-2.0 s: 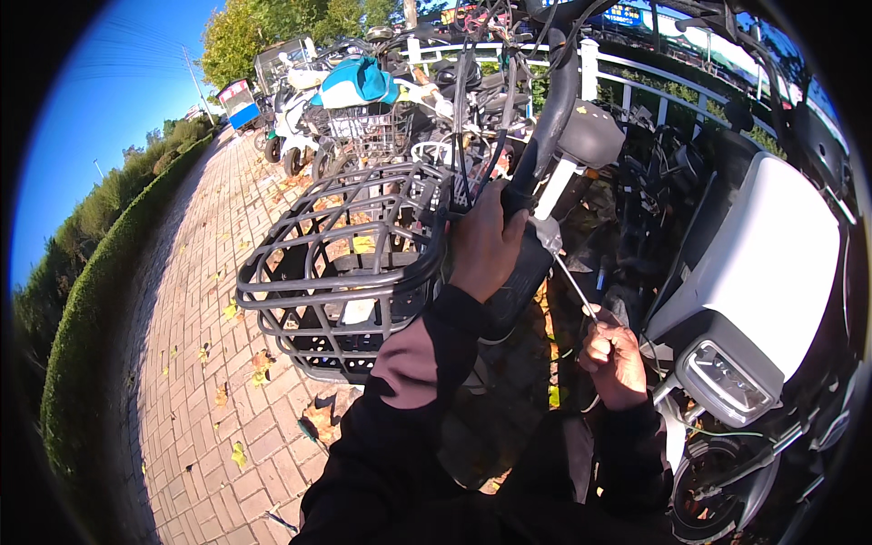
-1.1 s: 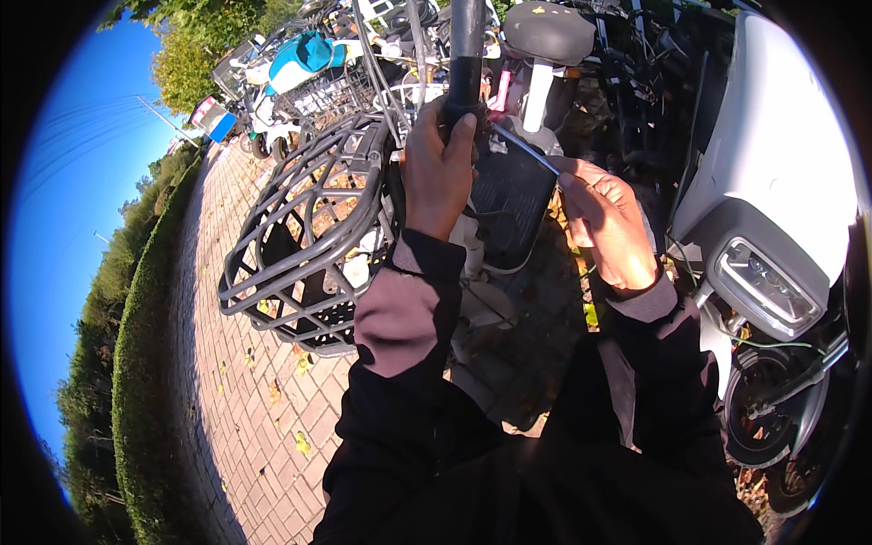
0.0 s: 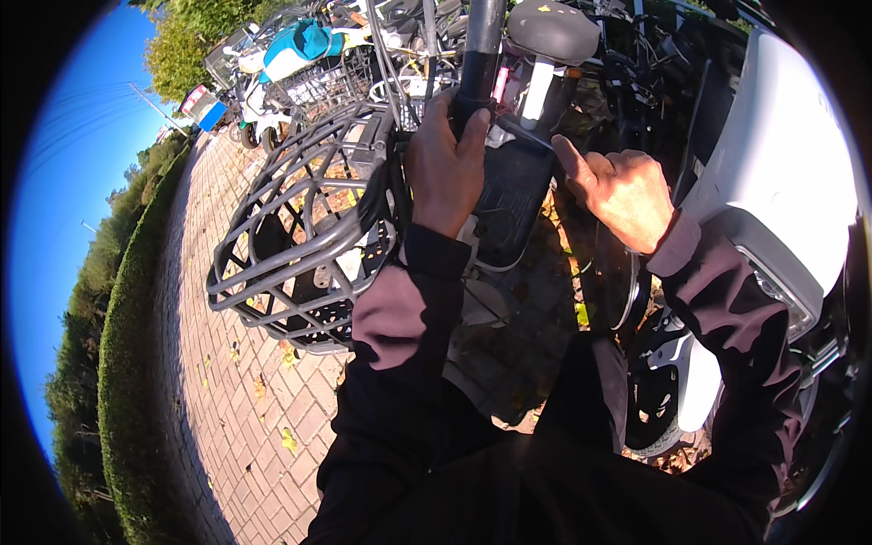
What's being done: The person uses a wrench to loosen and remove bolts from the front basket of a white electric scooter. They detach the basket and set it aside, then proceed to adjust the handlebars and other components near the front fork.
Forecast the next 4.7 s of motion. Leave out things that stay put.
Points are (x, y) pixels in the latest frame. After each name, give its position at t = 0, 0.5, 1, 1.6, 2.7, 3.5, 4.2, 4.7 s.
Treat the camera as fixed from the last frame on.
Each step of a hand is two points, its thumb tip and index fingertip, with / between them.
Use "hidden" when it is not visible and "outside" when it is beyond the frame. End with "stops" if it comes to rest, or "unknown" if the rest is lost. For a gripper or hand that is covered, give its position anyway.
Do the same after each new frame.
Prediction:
silver L-shaped hex wrench: (542, 143) (549, 151) (540, 148) (553, 161) (548, 144) (543, 140) stops
right hand: (588, 179)/(565, 142) (576, 165)/(556, 163) (584, 181)/(553, 139) (568, 173)/(562, 181) (573, 155)/(569, 159) (561, 154)/(559, 160) (559, 154)/(556, 152) (566, 158)/(564, 141)

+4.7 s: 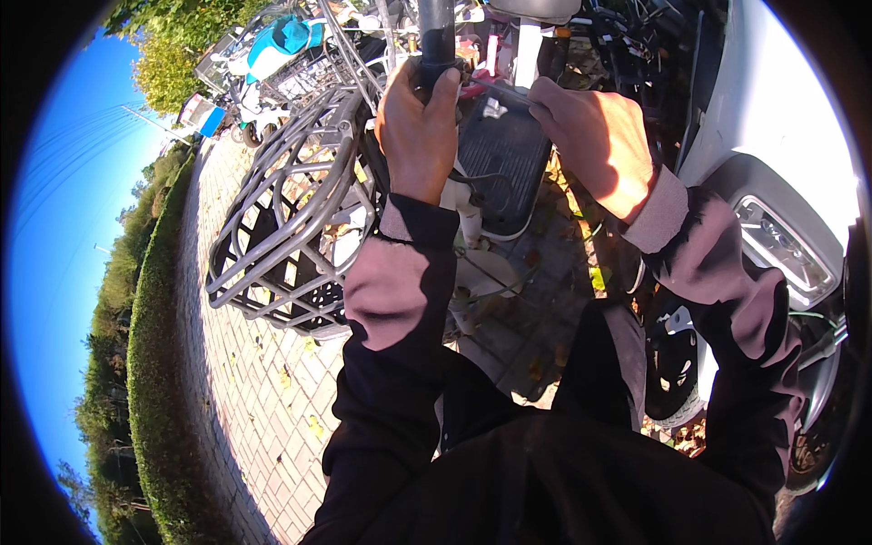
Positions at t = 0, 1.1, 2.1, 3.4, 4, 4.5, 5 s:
silver L-shaped hex wrench: (518, 98) (532, 91) (530, 114) (525, 90) (522, 81) (523, 77) (518, 89)
left hand: (459, 71)/(444, 66) (458, 74)/(442, 65) (462, 72)/(449, 70) (462, 74)/(435, 69) (465, 72)/(432, 63) (470, 81)/(433, 72) (469, 89)/(436, 82)
right hand: (548, 114)/(544, 95) (557, 97)/(543, 109) (530, 122)/(524, 137) (550, 104)/(562, 109) (553, 102)/(557, 92) (547, 89)/(559, 84) (539, 102)/(548, 95)

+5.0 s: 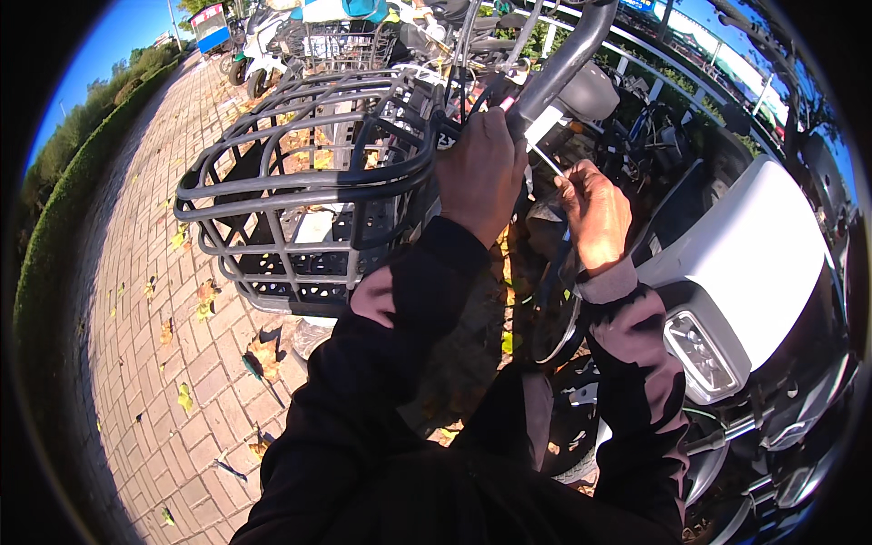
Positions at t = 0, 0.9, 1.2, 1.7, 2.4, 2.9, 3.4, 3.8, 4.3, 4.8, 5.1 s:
silver L-shaped hex wrench: (552, 165) (552, 165) (561, 161) (570, 175) (579, 153) (537, 153) (547, 194) (553, 225) hidden hidden hidden
black scooter handlebar with stem: (595, 25) (595, 25) (595, 25) (595, 25) (595, 25) (595, 25) (595, 25) (595, 25) (595, 25) (651, 39) (621, 73)
left hand: (522, 146)/(502, 124) (522, 142)/(503, 114) (529, 146)/(507, 111) (529, 157)/(509, 117) (522, 189)/(514, 147) (292, 530)/(300, 516) (246, 505)/(257, 486) (190, 245)/(192, 236) (249, 215)/(253, 245) (327, 11)/(327, 39) outside
right hand: (562, 183)/(572, 181) (558, 179)/(569, 185) (570, 177)/(585, 182) (568, 183)/(585, 195) (587, 161)/(577, 171) (501, 160)/(516, 163) (494, 181)/(519, 183) (534, 227)/(553, 244) (837, 298)/(797, 307) unknown

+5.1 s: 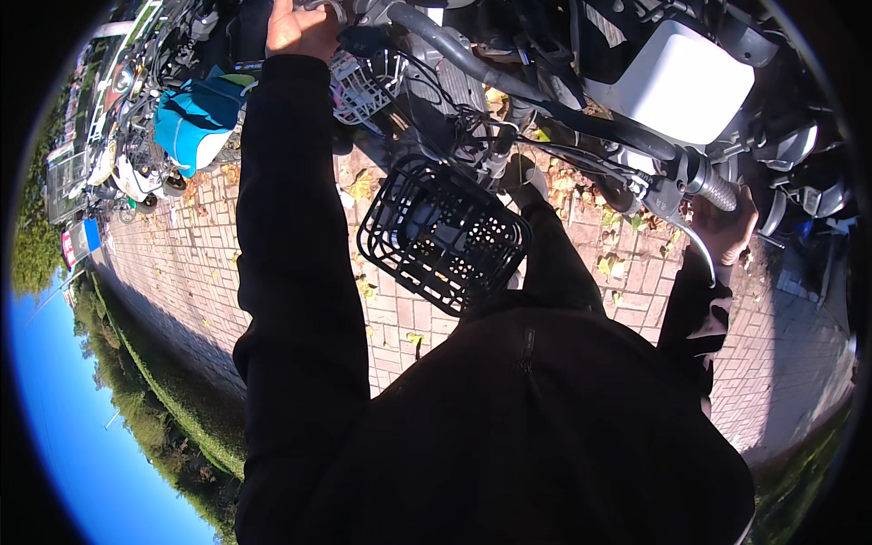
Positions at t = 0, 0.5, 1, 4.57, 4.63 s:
black scooter handlebar with stem: (538, 102) (524, 107) (515, 118) (491, 85) (493, 86)
left hand: outside (273, 13)/(307, 14) (251, 57)/(262, 71) (273, 15)/(283, 18) (275, 16)/(287, 19)
right hand: (750, 190)/(729, 194) (741, 150)/(726, 150) (737, 119)/(717, 108) (752, 222)/(727, 201) (752, 227)/(726, 206)

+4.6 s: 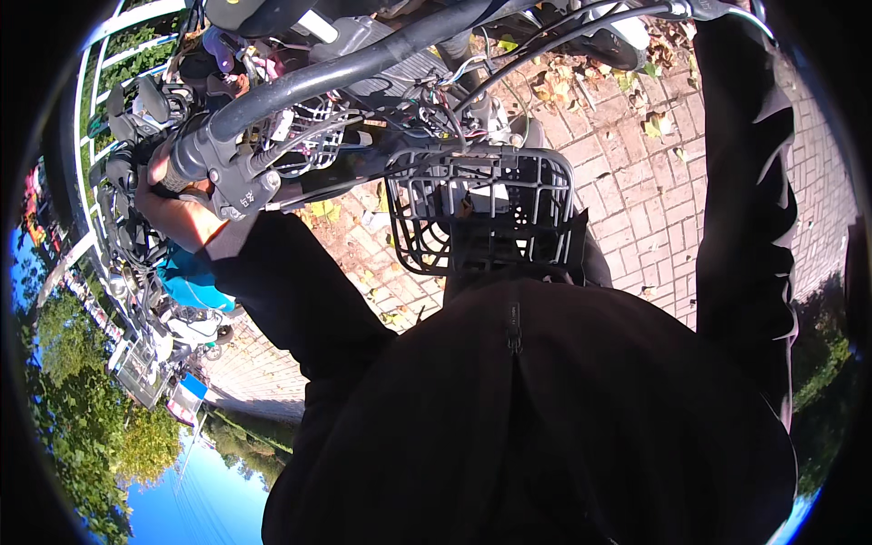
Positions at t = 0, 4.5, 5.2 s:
black scooter handlebar with stem: (409, 41) outside outside
left hand: (156, 173)/(166, 166) (135, 163)/(142, 165) (130, 153)/(133, 167)

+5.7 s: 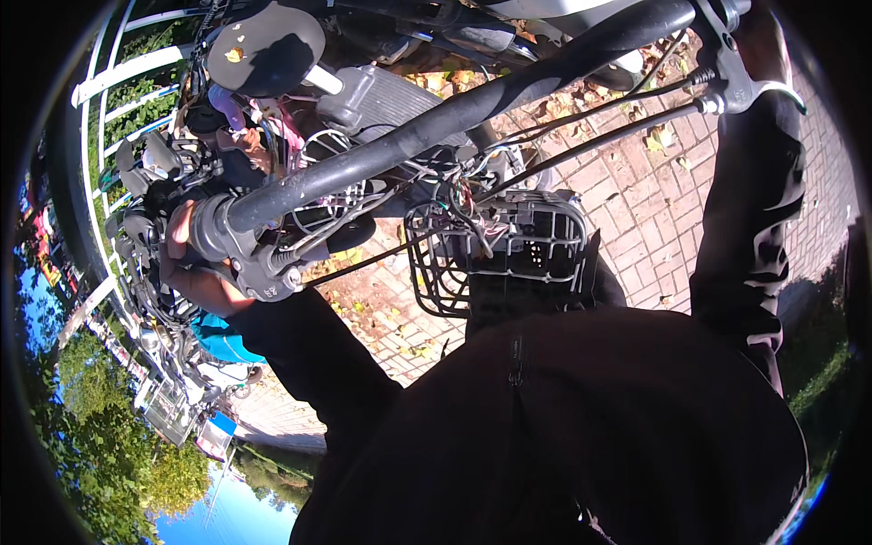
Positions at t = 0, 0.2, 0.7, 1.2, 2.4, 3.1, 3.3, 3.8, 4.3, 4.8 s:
black scooter handlebar with stem: (456, 114) (452, 115) (442, 116) (434, 126) (466, 115) (466, 131) (468, 137) (479, 122) (472, 125) (408, 150)
left hand: (155, 247)/(167, 247) (164, 266)/(174, 266) (171, 276)/(184, 276) (169, 193)/(188, 200) (163, 252)/(160, 241) (167, 189)/(169, 195) (162, 169)/(165, 183) (154, 189)/(160, 204) (177, 270)/(178, 278) (180, 286)/(184, 291)

